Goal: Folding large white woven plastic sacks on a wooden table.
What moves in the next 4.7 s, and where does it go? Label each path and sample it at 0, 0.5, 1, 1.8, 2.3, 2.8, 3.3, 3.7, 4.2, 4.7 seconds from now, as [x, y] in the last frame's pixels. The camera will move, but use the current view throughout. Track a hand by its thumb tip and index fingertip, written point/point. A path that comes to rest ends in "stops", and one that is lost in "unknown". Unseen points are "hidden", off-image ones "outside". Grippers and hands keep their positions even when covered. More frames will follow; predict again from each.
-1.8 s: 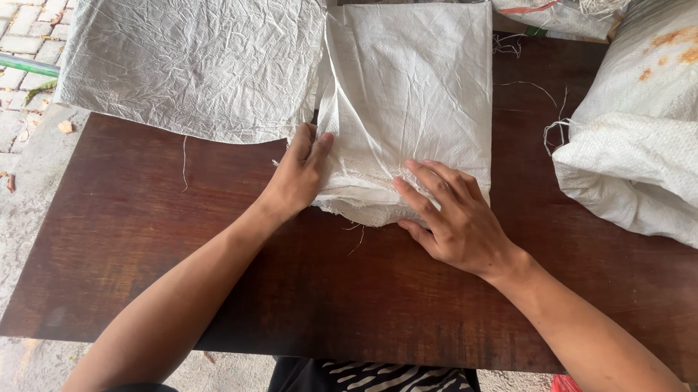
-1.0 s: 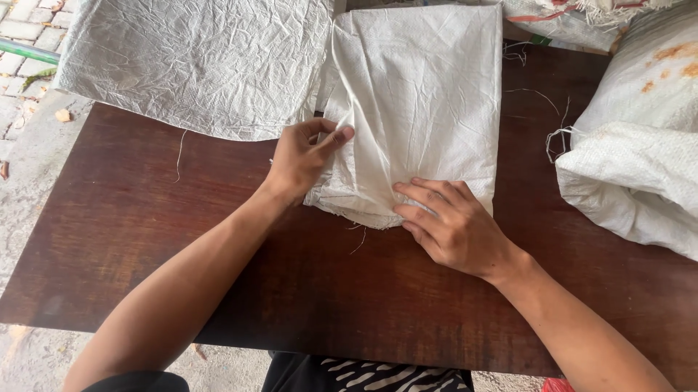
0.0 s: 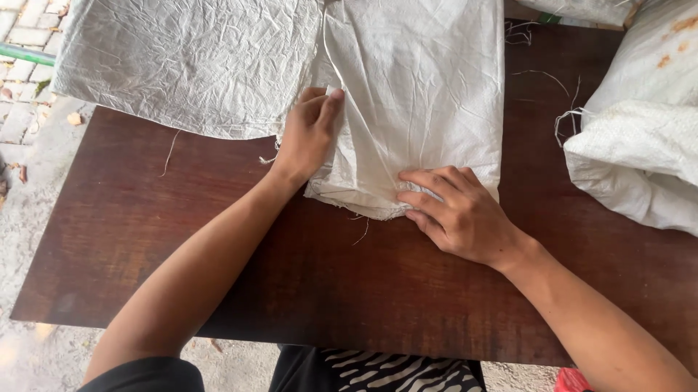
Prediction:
white woven sack with gear logo: [414, 100] [415, 98] [418, 103] [422, 118] [431, 128] [430, 132] [431, 134] [429, 133] [449, 120] [447, 117]
left hand: [330, 95]/[335, 109] [337, 103]/[341, 86] [349, 94]/[344, 109] [338, 89]/[344, 104] [348, 90]/[353, 111] [343, 89]/[337, 103] [330, 90]/[331, 69] [332, 89]/[342, 92] [373, 141]/[363, 149] [384, 148]/[369, 152]
right hand: [409, 214]/[402, 197] [409, 216]/[403, 198] [411, 217]/[405, 200] [428, 225]/[419, 211] [423, 242]/[435, 224] [415, 246]/[434, 227] [416, 243]/[435, 227] [415, 239]/[435, 224] [418, 220]/[426, 198] [422, 206]/[423, 183]

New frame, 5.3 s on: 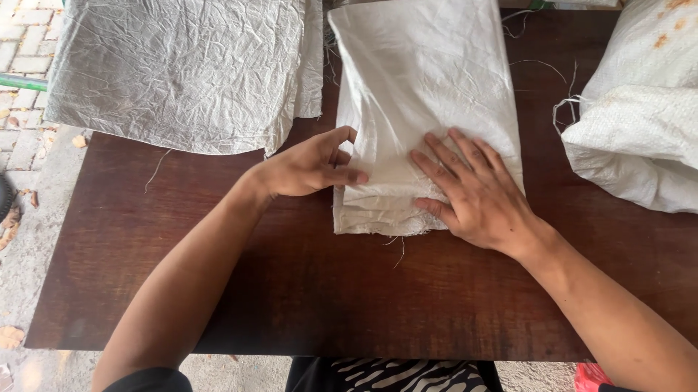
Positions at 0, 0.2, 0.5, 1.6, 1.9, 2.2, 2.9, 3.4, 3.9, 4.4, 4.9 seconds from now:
white woven sack with gear logo: [425, 114] [423, 116] [419, 122] [431, 112] [429, 107] [421, 117] [427, 109] [498, 111] [468, 126] [380, 131] [312, 157]
left hand: [364, 175]/[365, 152] [364, 176]/[359, 166] [351, 131]/[340, 134] [324, 114]/[325, 108] [350, 152]/[356, 116] [364, 160]/[362, 164] [362, 209]/[387, 138] [345, 149]/[341, 109] [269, 109]/[267, 75] [183, 91]/[155, 50] [97, 102]/[75, 65]
right hand: [416, 208]/[413, 151] [416, 223]/[404, 162] [417, 226]/[396, 183] [499, 149]/[484, 149] [522, 136]/[511, 145] [459, 184]/[462, 178] [497, 163]/[489, 145] [659, 118]/[639, 128] outside/[685, 118] [499, 141]/[492, 123] [480, 145]/[470, 139]

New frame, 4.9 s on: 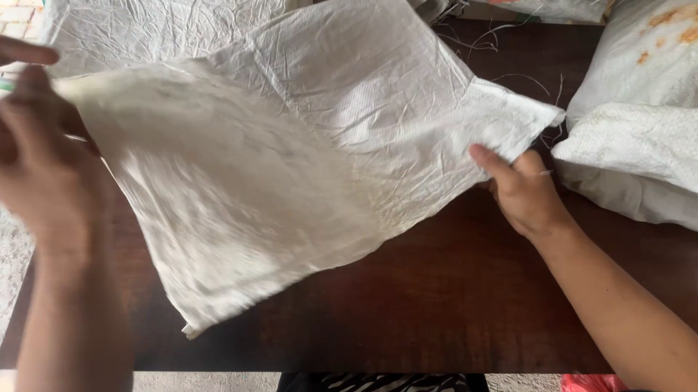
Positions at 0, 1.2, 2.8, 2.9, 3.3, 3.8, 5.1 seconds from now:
white woven sack with gear logo: [311, 158] [316, 146] [262, 168] [260, 161] [271, 167] [265, 157] [272, 155]
left hand: [93, 101]/[72, 63] [140, 96]/[155, 102] unknown
right hand: [475, 148]/[465, 141] [470, 74]/[461, 67] [446, 173]/[477, 154] [458, 169]/[482, 153] [452, 175]/[465, 140] [456, 178]/[469, 143] [448, 196]/[453, 158]

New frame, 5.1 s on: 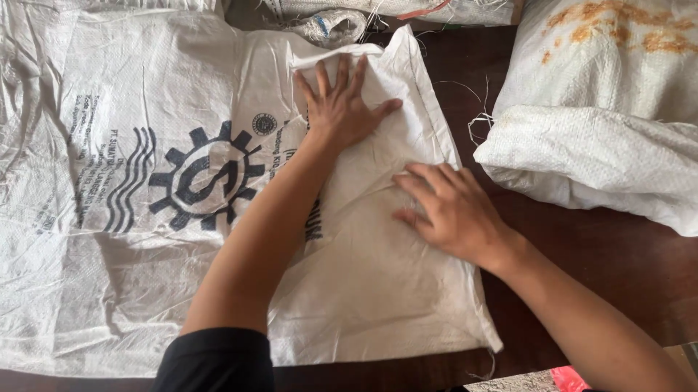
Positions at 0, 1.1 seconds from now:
white woven sack with gear logo: [213, 196] [198, 217]
left hand: [400, 103]/[359, 54] [353, 105]/[329, 68]
right hand: [394, 217]/[396, 177] [388, 110]/[400, 88]

